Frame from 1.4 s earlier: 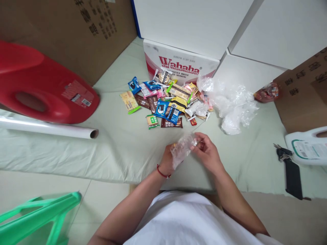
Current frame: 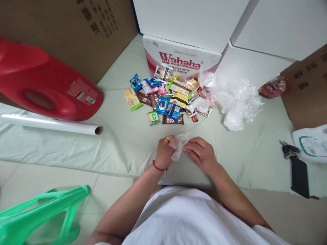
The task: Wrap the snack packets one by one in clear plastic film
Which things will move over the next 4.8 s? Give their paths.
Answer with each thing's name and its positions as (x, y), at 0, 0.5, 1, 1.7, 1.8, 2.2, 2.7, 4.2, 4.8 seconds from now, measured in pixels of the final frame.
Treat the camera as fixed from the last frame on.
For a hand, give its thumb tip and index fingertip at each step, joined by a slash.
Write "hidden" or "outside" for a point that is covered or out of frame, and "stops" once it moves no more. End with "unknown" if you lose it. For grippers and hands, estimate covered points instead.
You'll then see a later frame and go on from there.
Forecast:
clear plastic film sheet: (180, 144) (185, 142) (184, 145) (178, 142) (177, 141) (179, 140) (179, 139) (174, 150) (170, 148)
left hand: (183, 142)/(171, 148) (176, 136)/(167, 136) (177, 137)/(172, 139) (172, 134)/(169, 140) (171, 137)/(168, 140) (170, 139)/(165, 138) unknown
right hand: (187, 149)/(182, 148) (197, 154)/(191, 153) (200, 163)/(194, 162) (204, 154)/(201, 158) (205, 146)/(194, 160) (192, 149)/(193, 153) (198, 153)/(199, 158) (182, 155)/(183, 139) (194, 156)/(194, 156)

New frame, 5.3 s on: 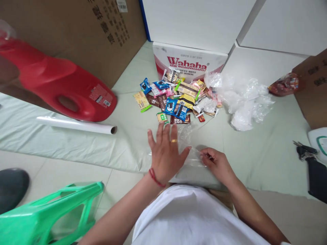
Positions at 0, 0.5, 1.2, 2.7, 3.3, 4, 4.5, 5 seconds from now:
clear plastic film sheet: (190, 145) (188, 152) (182, 155) (189, 152) (186, 149) (186, 154) (181, 153) (179, 151)
left hand: (187, 148)/(179, 133) (174, 143)/(171, 148) (158, 148)/(154, 150) (165, 127)/(163, 129) (165, 127)/(164, 129) (167, 125)/(166, 127) (164, 122)/(164, 125) (164, 121)/(159, 123)
right hand: (201, 156)/(200, 157) (211, 162)/(210, 155) (206, 134)/(205, 139) (214, 136)/(213, 137) (174, 172)/(175, 141) (163, 187)/(155, 179) (153, 186)/(142, 181) (155, 185)/(145, 181)

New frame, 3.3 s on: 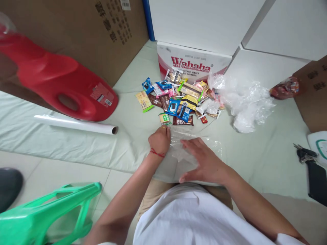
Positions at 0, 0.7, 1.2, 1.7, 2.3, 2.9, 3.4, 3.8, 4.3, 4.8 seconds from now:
clear plastic film sheet: (189, 151) (188, 156) (183, 154) (181, 153) (187, 149) (189, 151) (181, 156) (193, 158) (198, 154) (149, 167)
left hand: (167, 129)/(166, 130) (169, 127)/(168, 129) (166, 123)/(166, 126) (166, 122)/(161, 124) (168, 121)/(160, 123) (155, 127)/(156, 127) (146, 160)/(144, 146) (194, 148)/(197, 133) (191, 127)/(189, 130) unknown
right hand: (178, 175)/(179, 144) (165, 190)/(156, 182) (155, 189)/(144, 184) (157, 187)/(147, 184) (170, 181)/(156, 176) (184, 180)/(171, 175) (186, 180)/(177, 177) (186, 182)/(177, 182) (190, 184)/(177, 178) (188, 183)/(178, 183)

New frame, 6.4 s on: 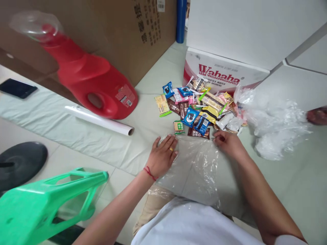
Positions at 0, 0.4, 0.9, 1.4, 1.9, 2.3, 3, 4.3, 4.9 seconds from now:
clear plastic film sheet: (189, 170) (188, 171) (183, 172) (184, 169) (184, 170) (181, 172) (181, 172) (180, 169) (183, 169)
blue snack packet: (201, 124) (200, 123) (194, 155) (185, 161) stops
blue snack packet: (191, 117) (191, 117) (191, 117) (189, 116) (194, 117) (183, 156) (187, 155) (175, 161) (173, 162)
left hand: (176, 151)/(179, 141) (176, 151)/(180, 138) (174, 146)/(179, 135) (173, 145)/(179, 135) (174, 146)/(179, 135) (174, 146)/(180, 135) (174, 145)/(179, 135) (169, 145)/(174, 134) (168, 177)/(168, 159)
right hand: (214, 138)/(213, 138) (198, 126)/(209, 113) (199, 161)/(191, 145) (193, 119)/(183, 114) (200, 124)/(194, 113) (189, 164)/(185, 151) (187, 163)/(187, 150) (200, 200)/(193, 193) (200, 207)/(195, 194)

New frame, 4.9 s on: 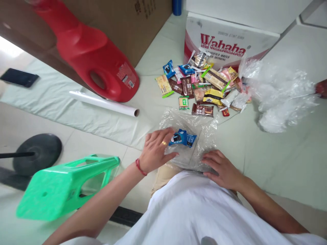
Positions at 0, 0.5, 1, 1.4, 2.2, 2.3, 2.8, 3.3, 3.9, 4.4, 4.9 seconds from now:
clear plastic film sheet: (188, 143) (192, 142) (188, 142) (188, 142) (184, 140) (185, 140) (187, 142) (190, 133) stops
blue snack packet: (178, 137) (179, 138) (179, 138) (179, 138) (183, 139) (183, 139) (186, 138) stops
left hand: (175, 150)/(174, 134) (185, 142)/(192, 133) (164, 166)/(172, 168) (162, 161)/(168, 161) (159, 161)/(163, 162) (159, 162)/(163, 163) (157, 157)/(161, 158) (162, 134)/(161, 133) (135, 125)/(131, 116) (165, 146)/(165, 140) (154, 146)/(158, 142)
right hand: (205, 174)/(200, 164) (213, 174)/(209, 165) (215, 173)/(211, 169) (208, 159)/(200, 153) (185, 144)/(186, 134) (185, 146)/(187, 134) (210, 174)/(204, 167) (221, 144)/(220, 145) (217, 136)/(225, 144) stops

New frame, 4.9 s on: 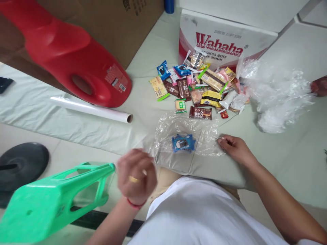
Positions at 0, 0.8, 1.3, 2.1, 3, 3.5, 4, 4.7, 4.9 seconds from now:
clear plastic film sheet: (188, 135) (190, 137) (185, 137) (187, 141) (191, 138) (194, 140) (187, 142) (188, 139) (191, 138)
blue snack packet: (181, 143) (178, 142) (176, 141) (183, 145) (180, 139) (183, 139) (181, 142) (185, 143) (187, 148)
left hand: (151, 157)/(155, 154) (188, 147)/(199, 140) (160, 148)/(166, 144) (166, 143)/(163, 135) (161, 136)/(162, 134) (179, 133)/(177, 128) (162, 126)/(162, 130) (183, 155)/(188, 143) (183, 151)/(187, 141)
right hand: (218, 140)/(226, 147) (195, 118)/(193, 115) (187, 127)/(186, 129) (191, 143)/(196, 144) (182, 159)/(171, 155) (184, 156)/(174, 148) (185, 156)/(174, 148) (188, 156)/(180, 138) (191, 151)/(180, 137)

